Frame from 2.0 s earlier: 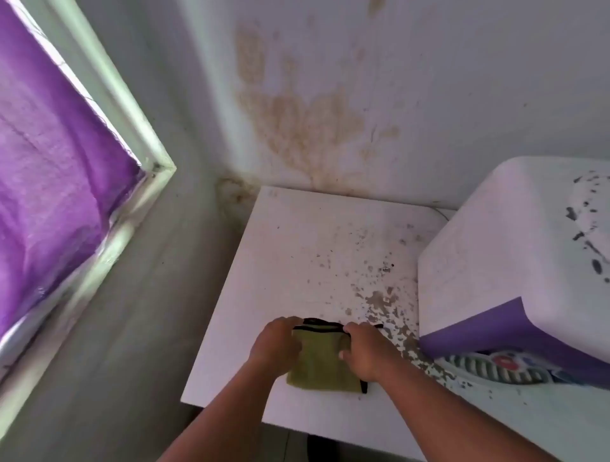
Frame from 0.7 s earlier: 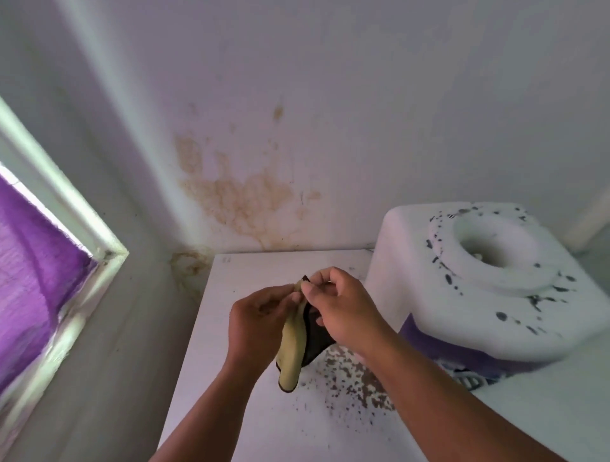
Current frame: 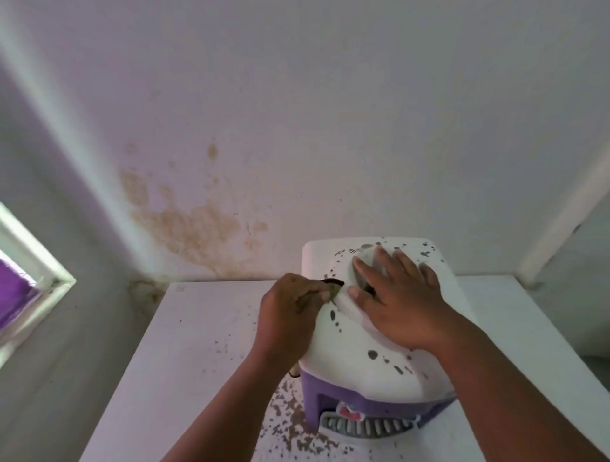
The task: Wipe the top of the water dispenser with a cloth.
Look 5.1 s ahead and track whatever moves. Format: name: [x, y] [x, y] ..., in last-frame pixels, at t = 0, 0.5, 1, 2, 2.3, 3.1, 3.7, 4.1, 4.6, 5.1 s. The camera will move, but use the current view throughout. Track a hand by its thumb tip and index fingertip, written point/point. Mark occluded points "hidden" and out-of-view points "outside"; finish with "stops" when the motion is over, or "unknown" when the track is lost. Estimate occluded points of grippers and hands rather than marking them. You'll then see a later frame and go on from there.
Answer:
olive green cloth with black trim: [319, 293] [304, 380] [307, 382] [307, 399] [308, 400] [304, 396] [297, 379] [295, 369] [295, 358] [301, 356]
left hand: [327, 292]/[335, 289] [335, 311]/[342, 309] [333, 326]/[341, 321] [333, 327]/[342, 322] [336, 322]/[341, 318] [331, 313]/[336, 310] [326, 299]/[333, 299] [317, 292]/[326, 291] [327, 269]/[337, 265] [337, 290]/[344, 286]
right hand: [353, 285]/[357, 251] [356, 284]/[358, 249] [356, 281]/[356, 250] [383, 314]/[380, 297] [382, 311]/[378, 291] [373, 305]/[379, 296] [370, 309]/[365, 289] [369, 315]/[365, 292] [368, 308]/[365, 289] [368, 308]/[365, 289]

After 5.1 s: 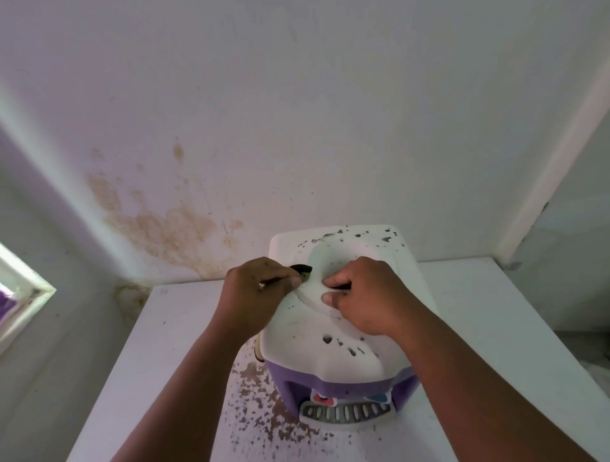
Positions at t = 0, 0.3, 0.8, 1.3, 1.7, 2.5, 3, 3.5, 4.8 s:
olive green cloth with black trim: [259, 345] [259, 358] [261, 370] [263, 362] [256, 340] [260, 307] [259, 303] [260, 305] [319, 226]
left hand: [295, 280]/[301, 275] [290, 294]/[295, 290] [292, 275]/[299, 273] [290, 275]/[297, 268] [289, 268]/[298, 262] [296, 236]/[302, 239] [301, 245]/[309, 243] [282, 243]/[289, 246] [313, 227]/[321, 231]
right hand: [324, 295]/[323, 277] [320, 292]/[321, 276] [323, 292]/[323, 276] [322, 291]/[323, 277] [317, 284]/[323, 280] [316, 282]/[319, 282] [316, 281]/[321, 286] [316, 280]/[320, 286] [311, 277]/[323, 288]

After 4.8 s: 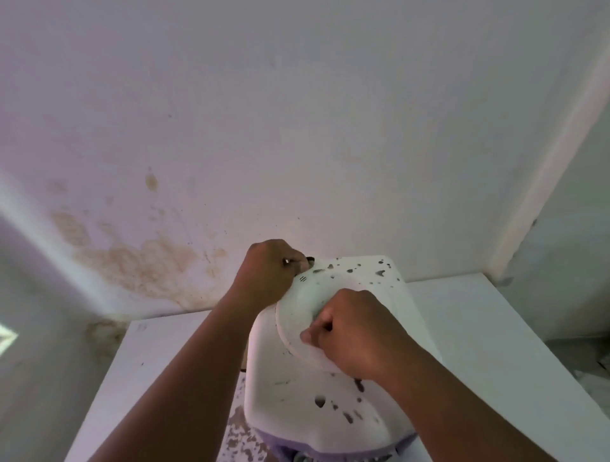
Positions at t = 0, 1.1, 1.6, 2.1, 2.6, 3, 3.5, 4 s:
olive green cloth with black trim: [307, 262] [310, 247] [320, 267] [323, 270] [329, 269] [339, 265] [338, 265] [348, 268]
left hand: [300, 264]/[309, 268] [271, 265]/[269, 256] [271, 272]/[278, 260] [289, 264]/[285, 257] [286, 266]/[292, 255] [292, 262]/[295, 257] stops
right hand: [300, 328]/[314, 339] [285, 237]/[276, 230] [309, 261]/[328, 267] [314, 267]/[313, 266] [324, 268]/[322, 264] [342, 265]/[340, 265] [342, 271]/[339, 265] [349, 292]/[346, 271]

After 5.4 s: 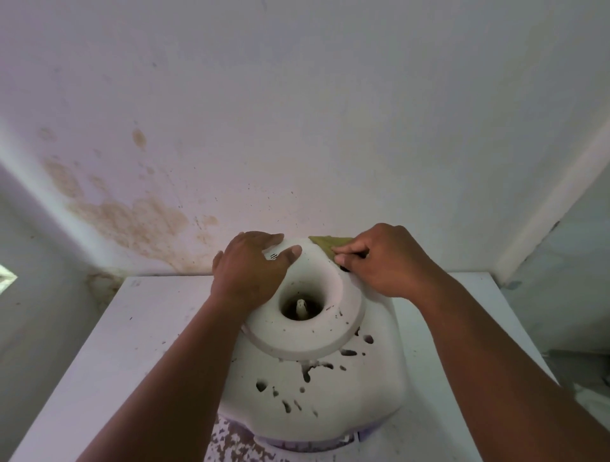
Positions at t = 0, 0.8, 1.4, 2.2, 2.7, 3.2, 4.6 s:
olive green cloth with black trim: [334, 248] [339, 246] [349, 249] [350, 245] [327, 246] [351, 244] [342, 260]
left hand: [293, 242]/[280, 233] [292, 244]/[296, 234] [292, 245]/[294, 235] [292, 244]/[292, 235] stops
right hand: [336, 257]/[332, 250] [348, 252]/[340, 248] [357, 260]/[346, 255] [358, 246]/[352, 241] [329, 249]/[323, 248] [362, 246]/[356, 240] [336, 282]/[322, 278]

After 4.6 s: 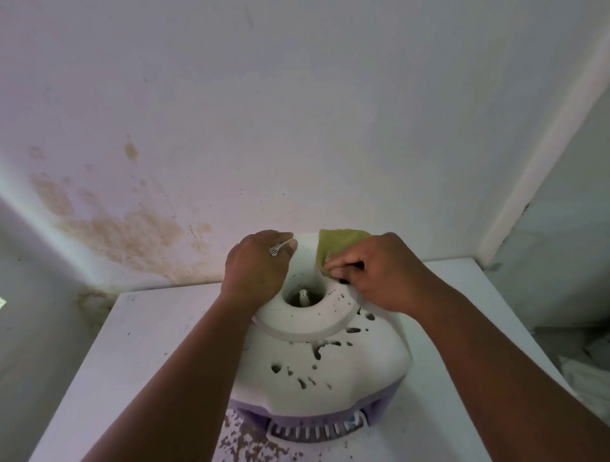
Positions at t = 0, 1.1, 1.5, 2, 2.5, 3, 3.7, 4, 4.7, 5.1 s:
olive green cloth with black trim: [341, 248] [362, 248] [364, 245] [380, 275] [384, 287] [384, 293] [389, 320] [392, 329] [382, 327] [413, 390]
left hand: [289, 238]/[288, 233] [290, 261]/[286, 236] [290, 260]/[282, 240] [287, 257]/[282, 240] stops
right hand: [338, 268]/[325, 266] [367, 271]/[360, 264] [369, 257]/[359, 251] [376, 309]/[361, 302] [377, 316]/[363, 309] [384, 313]/[369, 303] [391, 347]/[381, 328] [395, 354]/[384, 335] [368, 356]/[354, 367] [399, 297]/[379, 297]

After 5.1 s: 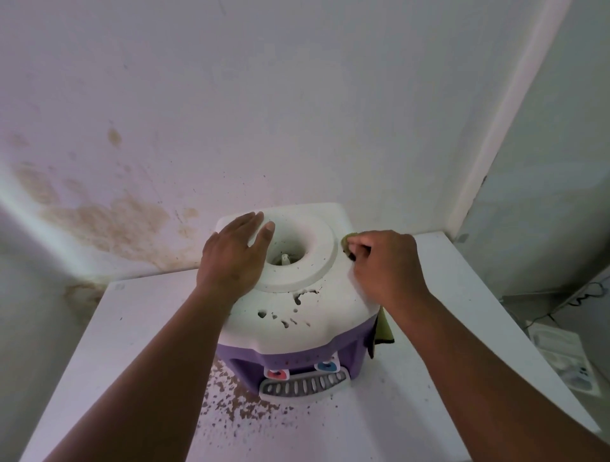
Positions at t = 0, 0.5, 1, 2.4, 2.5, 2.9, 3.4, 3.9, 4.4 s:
olive green cloth with black trim: [379, 324] [327, 234] [372, 317] [343, 251] [339, 249] [317, 254] [345, 259] [348, 276] [345, 289]
left hand: [266, 222]/[260, 211] [261, 219]/[259, 210] [259, 218]/[260, 211] [253, 220]/[259, 211] stops
right hand: [366, 249]/[350, 251] [323, 250]/[310, 248] [310, 252]/[300, 264] [343, 259]/[335, 249] [335, 256]/[327, 246] [325, 246]/[310, 248] [343, 276]/[325, 270] [339, 308]/[323, 300] [333, 319]/[318, 308]

